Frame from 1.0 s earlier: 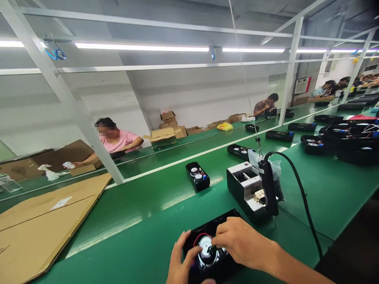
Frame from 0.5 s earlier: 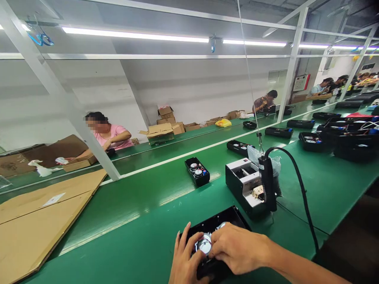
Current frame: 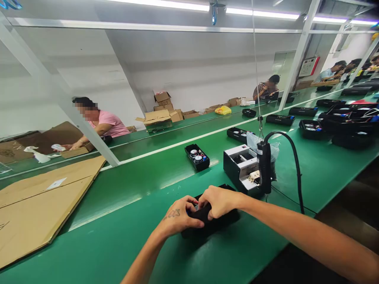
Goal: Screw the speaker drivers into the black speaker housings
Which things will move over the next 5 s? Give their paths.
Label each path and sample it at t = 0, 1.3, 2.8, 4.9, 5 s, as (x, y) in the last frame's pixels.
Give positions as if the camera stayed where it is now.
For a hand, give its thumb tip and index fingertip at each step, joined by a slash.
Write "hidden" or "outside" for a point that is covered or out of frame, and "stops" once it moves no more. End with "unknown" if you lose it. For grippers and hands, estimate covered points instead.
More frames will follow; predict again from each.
black corded electric screwdriver: (265, 167) (265, 167) (303, 150) (212, 209) (226, 196)
left hand: (202, 225)/(193, 221) (203, 223)/(194, 220) (203, 232)/(202, 231) (207, 232)/(212, 226) (207, 234)/(211, 232)
right hand: (211, 221)/(199, 213) (206, 222)/(201, 213) (275, 152)/(278, 149) (190, 224)/(200, 213) (209, 205)/(214, 193)

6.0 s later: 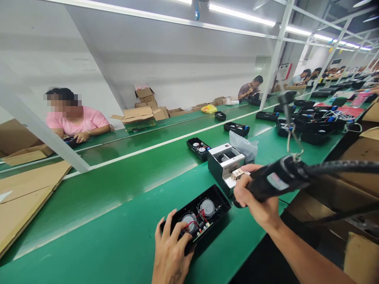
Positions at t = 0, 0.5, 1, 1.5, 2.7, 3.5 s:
black corded electric screwdriver: (269, 181) (259, 178) (262, 179) (262, 152) (245, 182) (254, 185)
left hand: (192, 238)/(191, 241) (196, 235)/(196, 229) (207, 220)/(209, 218) (211, 222)/(211, 223) (211, 221)/(210, 225) (211, 219)/(210, 223)
right hand: (238, 187)/(241, 172) (244, 175)/(245, 167) (248, 180)/(246, 173) (244, 151)/(250, 150) (224, 190)/(227, 183) (230, 191)/(233, 185)

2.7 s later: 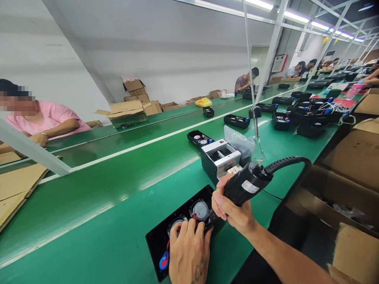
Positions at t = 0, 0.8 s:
black corded electric screwdriver: (242, 188) (252, 192)

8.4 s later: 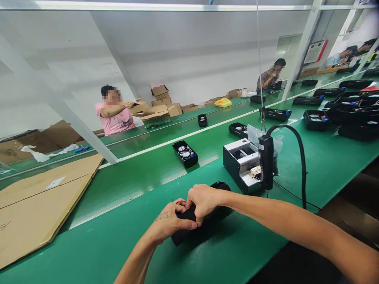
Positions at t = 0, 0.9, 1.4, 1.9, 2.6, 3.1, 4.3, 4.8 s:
black speaker housing with two drivers: (201, 213) (206, 223) (207, 228) (212, 218) (213, 220) (213, 218) (204, 225) (205, 225)
black corded electric screwdriver: (266, 163) (266, 163) (269, 165) (274, 147) (224, 199) (276, 169) (228, 203) (223, 199)
left hand: (198, 225)/(192, 225) (200, 243)/(199, 241) (202, 246)/(201, 245) (208, 235)/(209, 235) (213, 235)/(213, 232) (207, 233)/(209, 233) (209, 234)/(213, 230) (208, 232)/(211, 213)
right hand: (197, 226)/(189, 215) (246, 182)/(247, 170) (256, 167)/(258, 161) (253, 156)/(258, 151) (198, 217)/(200, 200) (237, 181)/(243, 163) (196, 223)/(200, 203) unknown

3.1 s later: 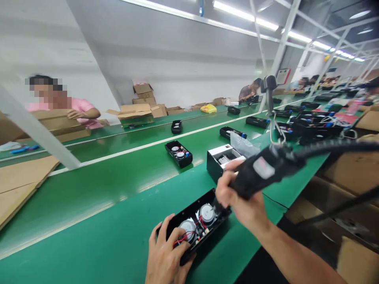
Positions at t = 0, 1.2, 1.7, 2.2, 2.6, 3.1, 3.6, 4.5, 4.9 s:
black speaker housing with two drivers: (195, 227) (184, 237) (186, 236) (192, 233) (194, 223) (194, 229) (194, 229) (193, 228) (194, 226)
black corded electric screwdriver: (256, 175) (206, 213) (204, 209) (203, 205) (266, 151) (264, 151) (269, 185) (260, 186) (276, 135)
left hand: (188, 246)/(190, 246) (190, 247)/(195, 241) (189, 244)/(193, 222) (187, 248)/(190, 244) (188, 239)/(197, 222) (208, 243)/(206, 229) (207, 236)/(210, 231) (209, 236)/(210, 229) (207, 234)/(208, 230)
right hand: (221, 188)/(227, 170) (177, 237)/(182, 214) unknown

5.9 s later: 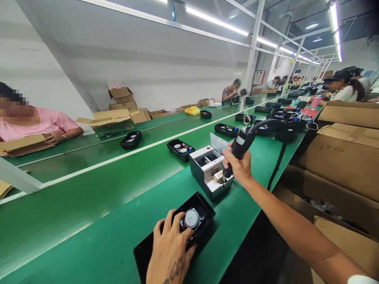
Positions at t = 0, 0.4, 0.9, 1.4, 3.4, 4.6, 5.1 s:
black speaker housing with two drivers: (176, 237) (177, 236) (176, 236) (177, 236) (148, 193) (142, 172) (142, 172)
black speaker housing with two drivers: outside outside outside outside hidden outside (109, 279)
black corded electric screwdriver: (238, 151) (234, 161) (227, 155) (218, 187) (232, 157) stops
left hand: (190, 240)/(191, 236) (191, 241)/(192, 234) (192, 239)/(192, 235) (191, 241)/(194, 236) (147, 212)/(150, 210) outside (193, 240)/(189, 218)
right hand: (225, 148)/(230, 146) (217, 167)/(218, 158) (213, 162)/(218, 158) (196, 202)/(199, 191) (241, 199)/(243, 204) unknown

